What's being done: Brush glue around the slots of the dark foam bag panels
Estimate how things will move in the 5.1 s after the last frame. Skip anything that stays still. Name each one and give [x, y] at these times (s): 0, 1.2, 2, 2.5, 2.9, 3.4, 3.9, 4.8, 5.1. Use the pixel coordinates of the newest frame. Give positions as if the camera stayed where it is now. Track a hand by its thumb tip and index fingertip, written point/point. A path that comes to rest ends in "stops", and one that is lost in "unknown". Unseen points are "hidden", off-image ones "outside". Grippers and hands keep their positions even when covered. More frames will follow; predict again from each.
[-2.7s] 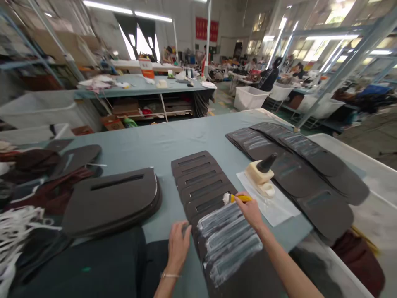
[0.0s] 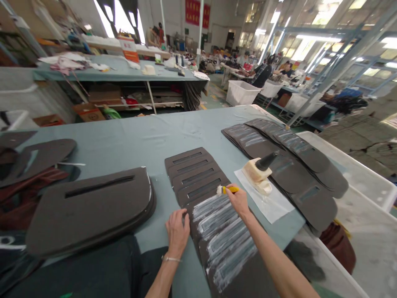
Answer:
yellow-handled glue brush: [228, 190] [234, 178] [286, 191] [210, 187] [222, 177] [198, 180] [186, 178] [193, 173] [213, 166]
left hand: [187, 216]/[188, 212] [187, 206]/[186, 203] unknown
right hand: [226, 189]/[225, 190] [237, 176]/[235, 177] [287, 190]/[284, 190] [211, 186]/[210, 187] [219, 178]/[219, 179] [198, 178]/[197, 179] [189, 175]/[189, 176] [191, 174]/[189, 175] [211, 168]/[209, 168]

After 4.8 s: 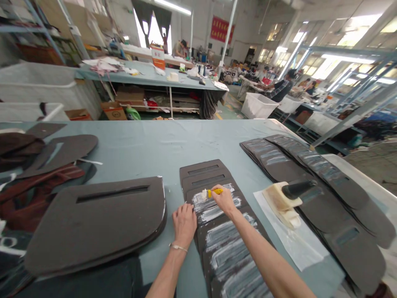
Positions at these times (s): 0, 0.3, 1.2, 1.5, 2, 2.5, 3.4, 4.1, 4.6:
yellow-handled glue brush: [213, 192] [234, 187] [237, 194] [245, 191] [214, 217] [249, 203] [233, 222] [245, 218] [229, 225]
left hand: [192, 212]/[194, 208] [193, 213]/[194, 208] [195, 225]/[199, 218] [193, 227]/[199, 218] [201, 242]/[202, 232] [201, 242]/[202, 233] [204, 248]/[206, 239] stops
right hand: [210, 194]/[207, 194] [232, 188]/[229, 188] [236, 194]/[232, 194] [246, 190]/[243, 189] [216, 216]/[212, 217] [250, 204]/[246, 203] [236, 221]/[232, 221] [253, 214]/[248, 213] [234, 225]/[230, 224]

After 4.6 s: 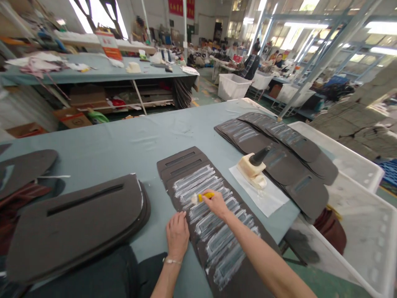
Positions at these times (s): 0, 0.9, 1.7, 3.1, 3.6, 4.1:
yellow-handled glue brush: [203, 197] [224, 193] [183, 164] [277, 181] [252, 173] [226, 165]
left hand: [185, 220]/[187, 213] [194, 230]/[192, 223] [171, 185]/[171, 180] unknown
right hand: [207, 196]/[204, 196] [226, 195]/[223, 195] [184, 164]/[183, 165] [278, 181]/[275, 181] unknown

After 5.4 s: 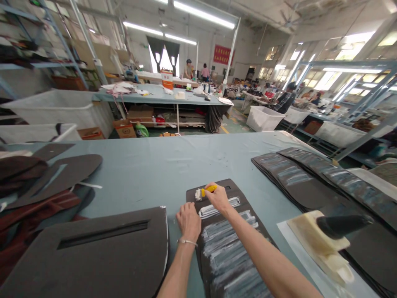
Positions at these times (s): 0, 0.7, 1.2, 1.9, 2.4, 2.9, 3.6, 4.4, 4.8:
yellow-handled glue brush: [206, 190] [207, 195] [236, 183] [202, 184] [220, 178] [215, 184] [225, 186] [236, 184] [219, 191]
left hand: [192, 210]/[195, 203] [193, 212]/[195, 204] [191, 209]/[194, 203] [192, 202]/[192, 197] [192, 202]/[192, 197] unknown
right hand: [206, 192]/[204, 191] [211, 194]/[208, 193] [235, 183]/[233, 183] [208, 182]/[206, 180] [227, 177]/[224, 176] [218, 181]/[215, 182] [223, 186]/[220, 185] [237, 185]/[235, 184] [214, 194]/[212, 193]

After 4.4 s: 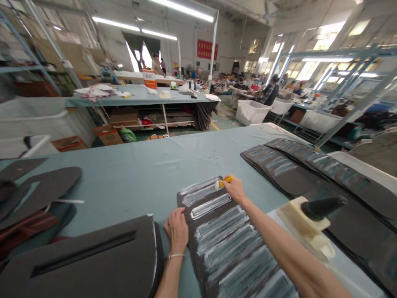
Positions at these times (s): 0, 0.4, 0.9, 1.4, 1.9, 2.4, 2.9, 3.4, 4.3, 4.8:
yellow-handled glue brush: [224, 182] [208, 191] [225, 184] [208, 202] [223, 201] [201, 219] [235, 203] [243, 203] [225, 212] [221, 232]
left hand: [181, 216]/[185, 211] [187, 224]/[189, 217] [187, 223]/[188, 217] [184, 228]/[186, 222] [188, 235]/[191, 228] [191, 243]/[193, 233] [194, 244]/[194, 234] [194, 244]/[195, 234] [193, 245]/[195, 234] [198, 260]/[201, 252]
right hand: [225, 183]/[223, 182] [203, 195]/[201, 194] [228, 184]/[226, 184] [212, 200]/[209, 199] [223, 203]/[221, 203] [208, 215]/[205, 215] [234, 204]/[231, 204] [241, 203]/[239, 203] [227, 213]/[223, 212] [226, 233]/[222, 232]

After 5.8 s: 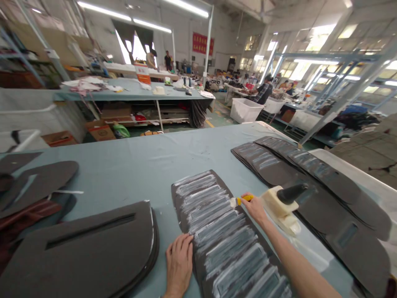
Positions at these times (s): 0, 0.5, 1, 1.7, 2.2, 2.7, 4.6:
yellow-handled glue brush: [242, 200] [193, 197] [200, 181] [189, 182] [182, 178] [221, 175] hidden
left hand: [189, 247]/[193, 238] [180, 212]/[184, 206] [176, 201]/[179, 196] [176, 200]/[178, 195] [176, 200]/[178, 195] [175, 201]/[178, 201] outside
right hand: [243, 199]/[241, 199] [199, 195]/[196, 194] [201, 181]/[199, 180] [194, 180]/[192, 180] [186, 175]/[184, 175] [224, 173]/[225, 174] unknown

